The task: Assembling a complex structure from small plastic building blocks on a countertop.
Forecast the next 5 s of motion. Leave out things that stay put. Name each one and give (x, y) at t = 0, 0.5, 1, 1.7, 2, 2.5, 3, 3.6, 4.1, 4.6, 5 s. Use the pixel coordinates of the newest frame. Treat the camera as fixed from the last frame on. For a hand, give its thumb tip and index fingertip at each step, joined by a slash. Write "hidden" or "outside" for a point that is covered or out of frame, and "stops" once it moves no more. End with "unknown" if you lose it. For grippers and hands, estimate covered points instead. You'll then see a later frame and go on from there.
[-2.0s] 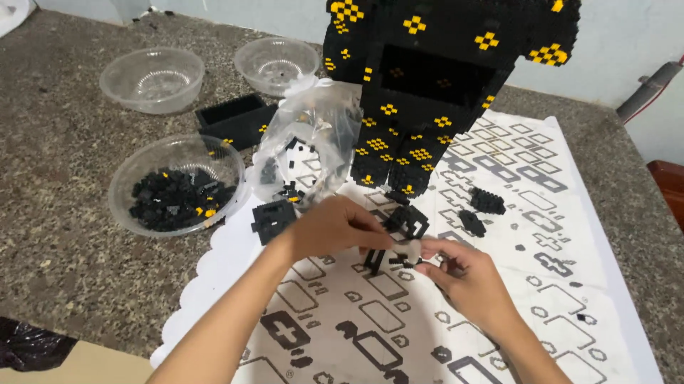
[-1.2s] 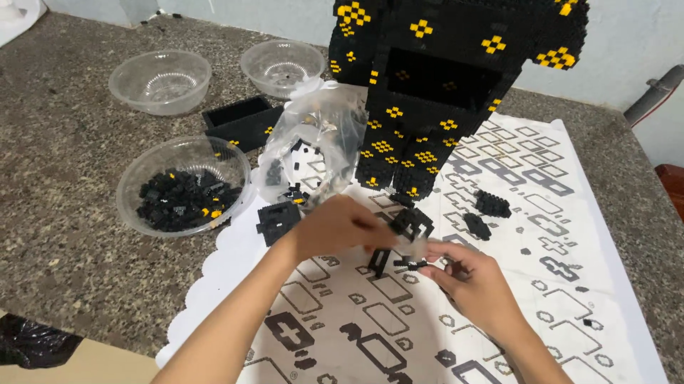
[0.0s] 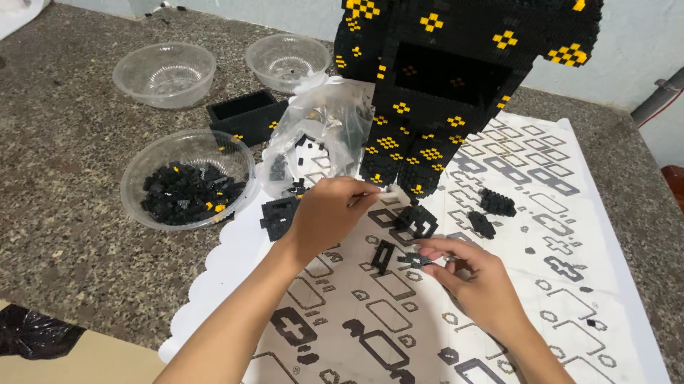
small white plastic hammer tool: (381, 193) (380, 199) (380, 202) (382, 203) (381, 203) (379, 204) (379, 204) (366, 207) stops
left hand: (373, 197)/(377, 195) (359, 202)/(369, 197) (360, 202)/(370, 199) (360, 208)/(369, 204) (359, 209)/(368, 204) (359, 207)/(367, 205) (362, 209)/(367, 205) (311, 183)/(330, 160) (306, 192)/(323, 183) (302, 192)/(322, 187) (315, 177)/(313, 190)

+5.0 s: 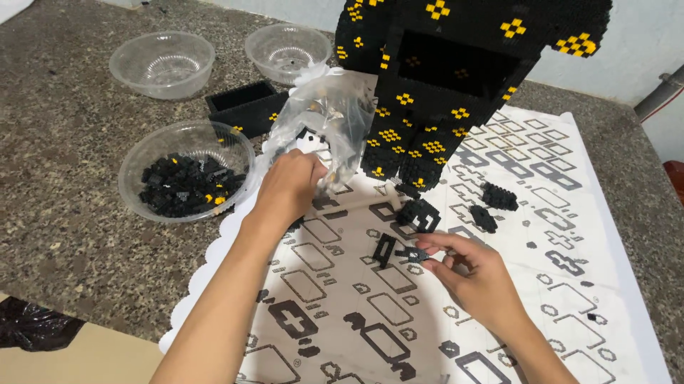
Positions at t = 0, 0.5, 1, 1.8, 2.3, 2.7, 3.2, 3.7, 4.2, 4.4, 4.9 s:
small black brick piece with hole: (413, 254) (413, 254) (413, 254) (415, 252) (415, 251) (412, 253) (411, 252) (411, 259) (436, 229) stops
tiny black brick: hidden hidden hidden hidden (327, 149) (359, 155) (375, 171) (392, 189) hidden hidden hidden
left hand: (316, 170)/(314, 183) (306, 167)/(325, 146) (310, 180)/(321, 188) (323, 156)/(327, 156) (342, 153)/(341, 147) (358, 160)/(368, 143) (373, 175)/(383, 164) (392, 197)/(398, 185) (426, 227)/(427, 209) (428, 227)/(427, 211) (429, 226)/(431, 216)
right hand: (426, 264)/(418, 239) (425, 264)/(418, 240) (426, 263)/(418, 240) (425, 265)/(418, 240) (427, 262)/(423, 238) (430, 260)/(427, 235) (431, 257)/(426, 234) (424, 271)/(419, 238) (439, 250)/(442, 227) (434, 252)/(438, 225) (432, 255)/(437, 224)

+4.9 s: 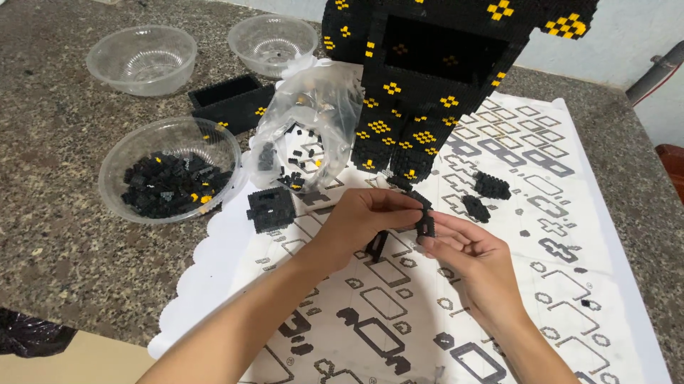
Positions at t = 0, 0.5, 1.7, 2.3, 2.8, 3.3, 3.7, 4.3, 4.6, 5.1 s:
small white plastic hammer tool: (349, 193) (349, 193) (349, 193) (349, 193) (349, 193) (349, 193) (373, 190) (417, 239) (420, 240) (419, 252)
small black brick piece with hole: (425, 225) (425, 226) (425, 229) (425, 232) (422, 235) (420, 237) (416, 240) (414, 252) stops
left hand: (419, 218)/(421, 207) (419, 217)/(422, 207) (424, 217)/(431, 208) (421, 214)/(433, 210) (417, 218)/(432, 220) (415, 220)/(423, 221) (378, 195)/(358, 192) (390, 233)/(397, 233) (394, 234)/(391, 238) (392, 243)/(393, 245)
right hand: (424, 247)/(428, 215) (425, 248)/(430, 214) (425, 249)/(431, 211) (425, 250)/(434, 206) (423, 250)/(437, 198) (426, 250)/(433, 205) (427, 252)/(418, 231) (423, 259)/(420, 240) (423, 259)/(422, 237) (425, 257)/(421, 232)

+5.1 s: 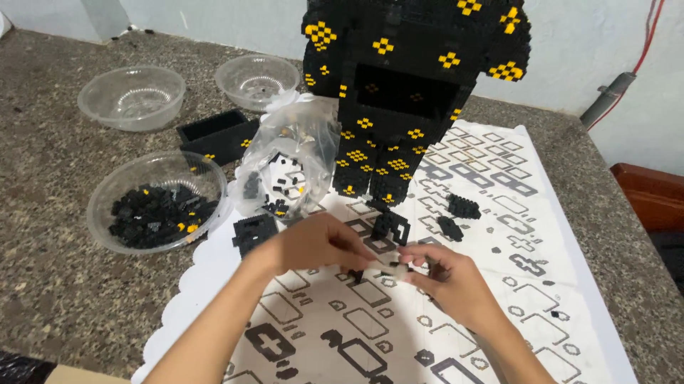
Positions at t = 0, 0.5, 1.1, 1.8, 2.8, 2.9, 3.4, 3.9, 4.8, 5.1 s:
small white plastic hammer tool: (389, 270) (391, 257) (392, 247) (391, 260) (348, 197) (348, 197) (350, 195) stops
small black brick piece with hole: (397, 270) (392, 270) (395, 268) (392, 268) (399, 254) (399, 258) (399, 262) (386, 271) stops
black rectangular brick frame: (355, 274) (355, 274) (355, 274) (355, 274) (355, 274) (355, 274) (355, 274) (355, 274) (351, 228) (350, 225)
left hand: (370, 264)/(372, 266) (367, 257)/(374, 259) (364, 237)/(373, 246) (376, 260)/(377, 260) (324, 205)/(340, 199) (320, 206)/(337, 199) (336, 202)/(343, 201) (361, 236)/(370, 232) (359, 245)/(370, 231) (353, 229)/(362, 217)
right hand: (404, 276)/(399, 253) (401, 275)/(399, 253) (402, 275)/(405, 263) (402, 276)/(400, 253) (411, 260)/(407, 231) (410, 261)/(404, 233) (407, 251)/(388, 237) (405, 258)/(399, 243) (420, 239)/(424, 218) (405, 255)/(394, 229)

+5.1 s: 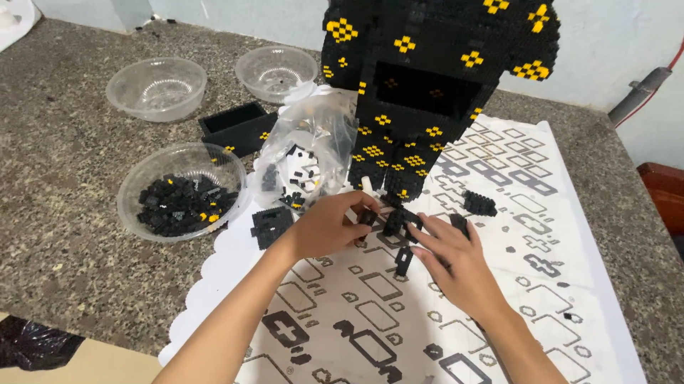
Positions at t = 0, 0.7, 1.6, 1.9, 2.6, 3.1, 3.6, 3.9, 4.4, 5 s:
black rectangular brick frame: (366, 223) (382, 221) (387, 217) (391, 225) (384, 216) (383, 215) (383, 215) (383, 214) (382, 216) (383, 220)
chunky black brick assembly: (403, 223) (412, 231) (434, 215) (436, 215) (439, 219) (435, 223) (437, 223) (443, 221) (447, 227) (446, 230)
left hand: (368, 226)/(378, 215) (371, 219)/(376, 219) (374, 221)/(385, 202) (379, 228)/(390, 215) (373, 217)/(381, 211) (371, 210)/(377, 208) stops
right hand: (418, 254)/(408, 227) (410, 257)/(419, 213) (447, 236)/(453, 228) (445, 237)/(448, 221) (444, 243)/(446, 230) (431, 246)/(434, 230) (436, 244)/(439, 223) (443, 242)/(446, 227) (440, 249)/(447, 230) (440, 248)/(445, 232)

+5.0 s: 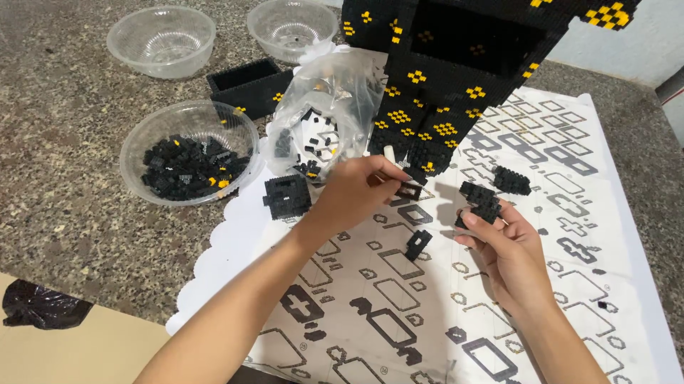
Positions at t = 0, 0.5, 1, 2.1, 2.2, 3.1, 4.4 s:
left hand: (393, 184)/(402, 178) (401, 195)/(411, 189) (400, 191)/(411, 186) (400, 186)/(409, 174) stops

